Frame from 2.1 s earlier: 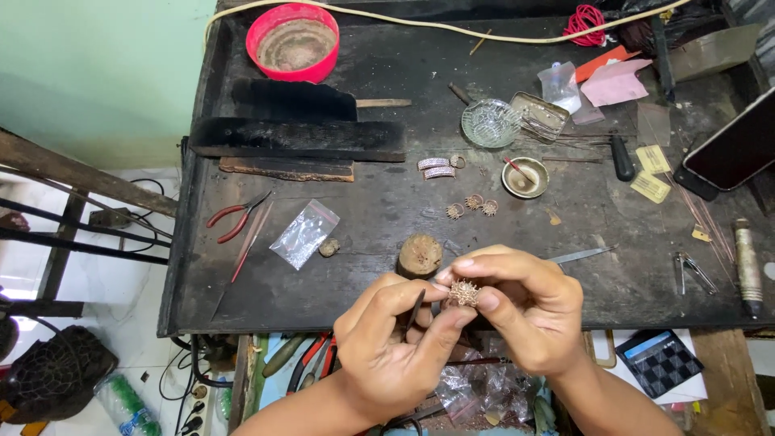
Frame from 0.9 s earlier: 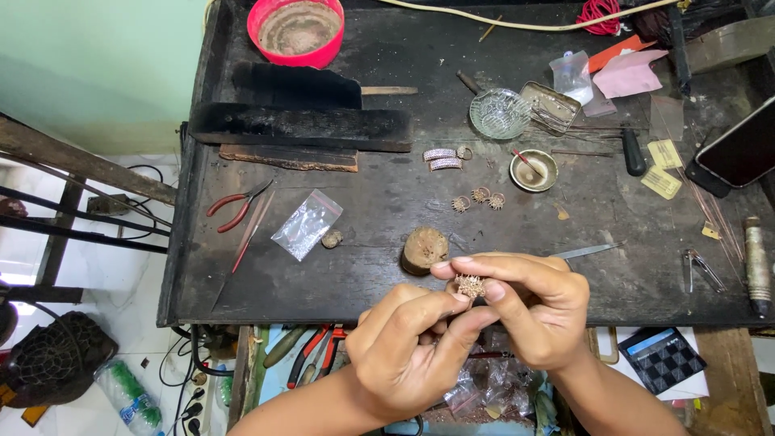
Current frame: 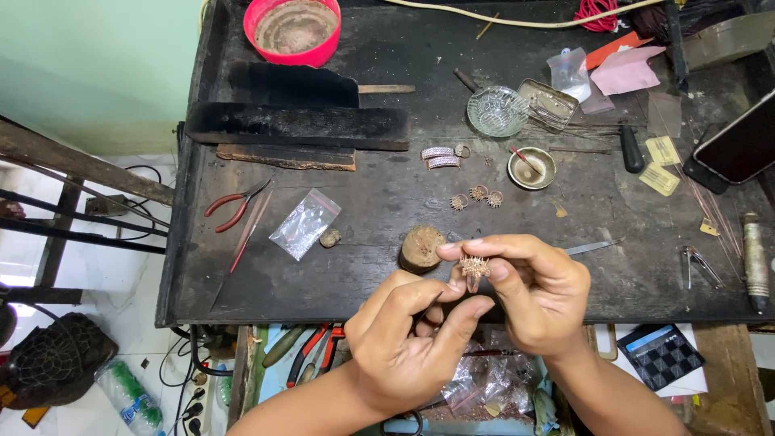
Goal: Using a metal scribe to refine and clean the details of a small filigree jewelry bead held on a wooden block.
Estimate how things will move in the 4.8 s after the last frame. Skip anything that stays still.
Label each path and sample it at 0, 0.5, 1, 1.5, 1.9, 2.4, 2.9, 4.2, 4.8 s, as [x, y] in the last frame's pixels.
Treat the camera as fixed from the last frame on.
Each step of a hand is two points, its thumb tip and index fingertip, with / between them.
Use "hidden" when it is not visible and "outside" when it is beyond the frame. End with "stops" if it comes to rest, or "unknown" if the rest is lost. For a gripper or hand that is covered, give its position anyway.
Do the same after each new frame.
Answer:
small gold filigree bead: [473, 270] [461, 264] [460, 264] [455, 260] [410, 226] [406, 231] stops
red-handled metal scribe: [421, 285] [419, 255] [427, 251] [426, 250] [370, 234] [395, 251] stops
left hand: [480, 303]/[452, 296] [443, 270]/[447, 265] [445, 267]/[450, 273] [446, 266]/[450, 272] [366, 246]/[383, 224] [386, 262]/[400, 237] stops
right hand: [491, 263]/[472, 249] [462, 285]/[476, 249] [461, 285]/[479, 253] [453, 286]/[472, 256] [405, 232]/[408, 212] [410, 240]/[408, 218] [410, 234]/[414, 236] [416, 232]/[425, 243] [414, 233]/[423, 243]

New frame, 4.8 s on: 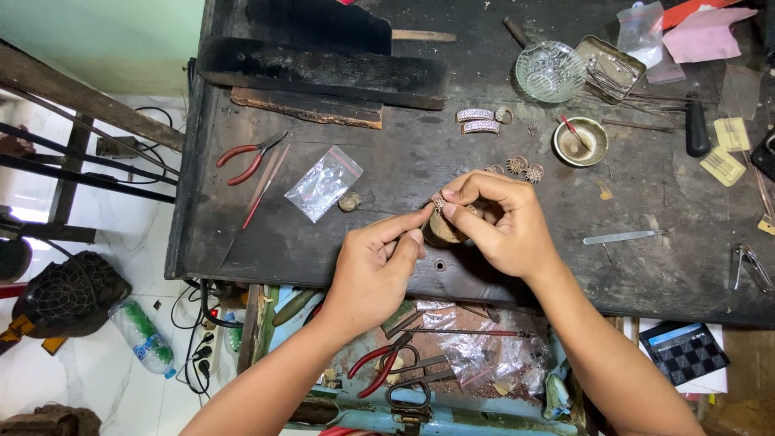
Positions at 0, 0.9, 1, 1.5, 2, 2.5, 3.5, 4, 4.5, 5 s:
small gold filigree bead: [441, 205] [441, 204] [441, 204] [441, 205] [440, 205] [441, 205] [441, 205] [443, 201] [454, 199] [488, 248]
left hand: [411, 234]/[430, 208] [418, 232]/[439, 210] [420, 233]/[441, 211] [419, 233]/[438, 214] [422, 233]/[440, 215] [421, 233]/[438, 216] [423, 235]/[441, 220] [400, 218]/[414, 188] [433, 187]/[449, 191] [480, 252]/[483, 229]
right hand: [448, 205]/[458, 218] [448, 203]/[456, 217] [449, 205]/[457, 217] [450, 206]/[458, 217] [448, 205]/[458, 217] [448, 205]/[458, 217] [449, 207]/[457, 215] [452, 212]/[449, 190] [465, 208]/[464, 181] [509, 253]/[500, 234]

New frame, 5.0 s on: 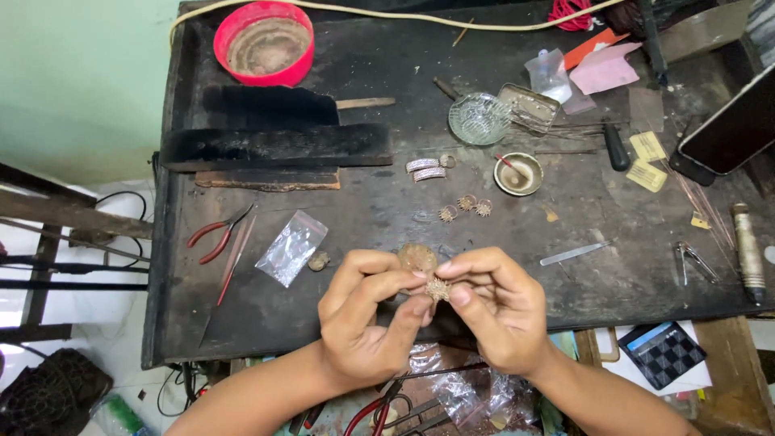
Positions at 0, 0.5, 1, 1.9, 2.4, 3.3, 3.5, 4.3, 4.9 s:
small gold filigree bead: [437, 289] [433, 313] [433, 315] [431, 314] [432, 310] [433, 316] [434, 316] [432, 288] [429, 286]
red-handled metal scribe: hidden hidden hidden [398, 351] hidden hidden hidden [303, 278] [287, 283]
left hand: [420, 299]/[421, 276] [415, 330]/[410, 303] [415, 333]/[402, 305] [433, 343]/[413, 328] [419, 334]/[407, 309] [411, 322]/[417, 309] [414, 323]/[421, 307] [392, 302]/[412, 290] [391, 305]/[409, 283]
right hand: [456, 291]/[446, 274] [443, 329]/[437, 301] [450, 319]/[435, 298] [447, 309]/[433, 300] [451, 313]/[440, 299] [438, 342]/[444, 303] [433, 345]/[445, 305] [428, 304]/[450, 275] [425, 298]/[443, 293]

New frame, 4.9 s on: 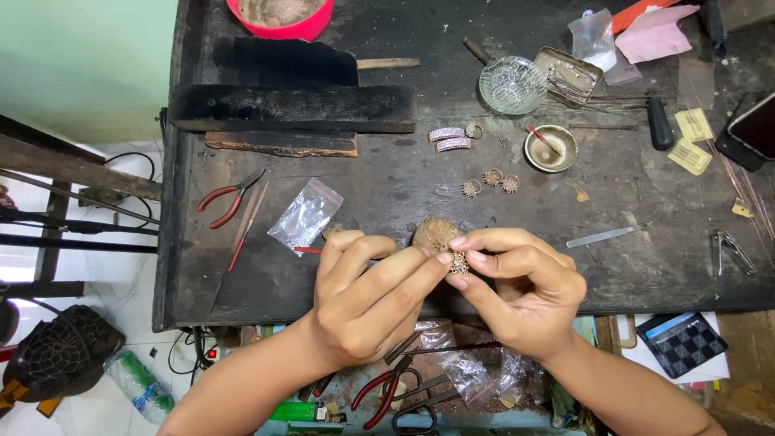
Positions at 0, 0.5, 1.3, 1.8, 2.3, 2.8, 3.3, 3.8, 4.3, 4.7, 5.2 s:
red-handled metal scribe: [310, 251] [309, 252] [313, 257] [311, 256] [311, 254] [315, 250] [321, 245] [316, 246] [313, 273] stops
left hand: [423, 280]/[442, 258] [422, 284]/[441, 261] [425, 280]/[441, 264] [423, 282]/[441, 266] [426, 275]/[440, 265] [428, 271]/[440, 270] [426, 270]/[438, 272] [423, 270]/[432, 272] [427, 289]/[441, 276] [430, 291]/[443, 271] [429, 280]/[442, 261]
right hand: [453, 275]/[474, 271] [453, 273]/[472, 274] [454, 276]/[468, 273] [456, 275]/[471, 279] [460, 275]/[470, 279] [458, 276]/[471, 283] [460, 276]/[473, 285] [448, 287]/[471, 278] [451, 286]/[478, 278] [456, 283]/[481, 275] [456, 282]/[473, 289]

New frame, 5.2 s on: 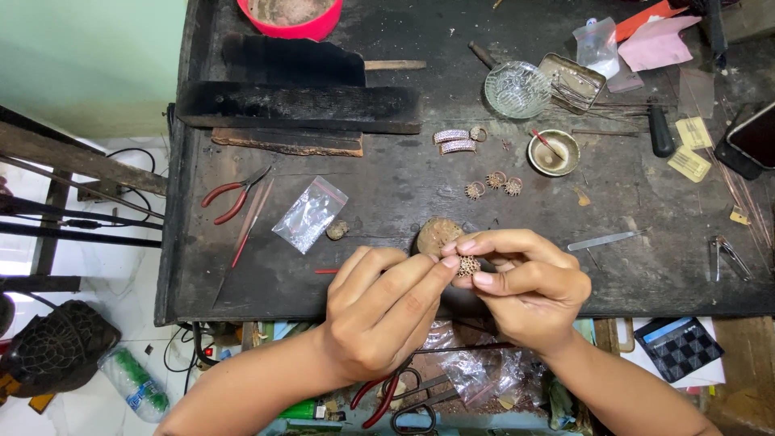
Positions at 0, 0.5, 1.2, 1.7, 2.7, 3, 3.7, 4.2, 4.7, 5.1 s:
small gold filigree bead: [467, 265] [465, 272] [464, 277] [462, 279] [463, 280] [462, 275] [463, 272] [459, 269] [457, 259] [460, 233]
red-handled metal scribe: [327, 271] [318, 276] [313, 270] [313, 259] [312, 261] [310, 269] [319, 282] [319, 279] [320, 267] [323, 265]
left hand: [437, 277]/[450, 258] [434, 280]/[447, 264] [424, 279]/[440, 272] [422, 273]/[437, 275] [431, 288]/[442, 278] [435, 287]/[442, 275] [437, 289]/[443, 273] [432, 280]/[443, 268] [427, 264]/[440, 256] [426, 240]/[444, 225]
right hand: [460, 281]/[477, 288] [461, 282]/[478, 294] [467, 286]/[490, 303] [463, 287]/[489, 305] [452, 301]/[472, 294] [460, 280]/[483, 281] [463, 282]/[475, 266] [461, 279]/[471, 265] [456, 275]/[472, 259] [456, 249]/[465, 223]

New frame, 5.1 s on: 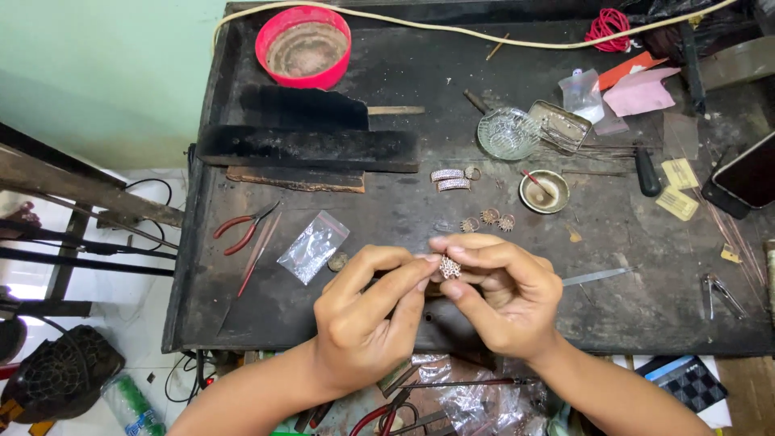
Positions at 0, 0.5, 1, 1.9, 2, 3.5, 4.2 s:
small gold filigree bead: [449, 268] [454, 268] [455, 287] [461, 286] [461, 286] [456, 287] [456, 291]
left hand: [415, 274]/[431, 261] [426, 274]/[440, 253] [425, 302]/[440, 287] [433, 308]/[445, 284] [431, 307]/[444, 283] [423, 300]/[439, 286] [424, 304]/[440, 285]
right hand: [446, 282]/[453, 258] [451, 287]/[468, 247] [450, 300]/[466, 285] [454, 296]/[472, 281] [453, 297]/[473, 282] [452, 298]/[470, 293] [451, 299]/[467, 289]

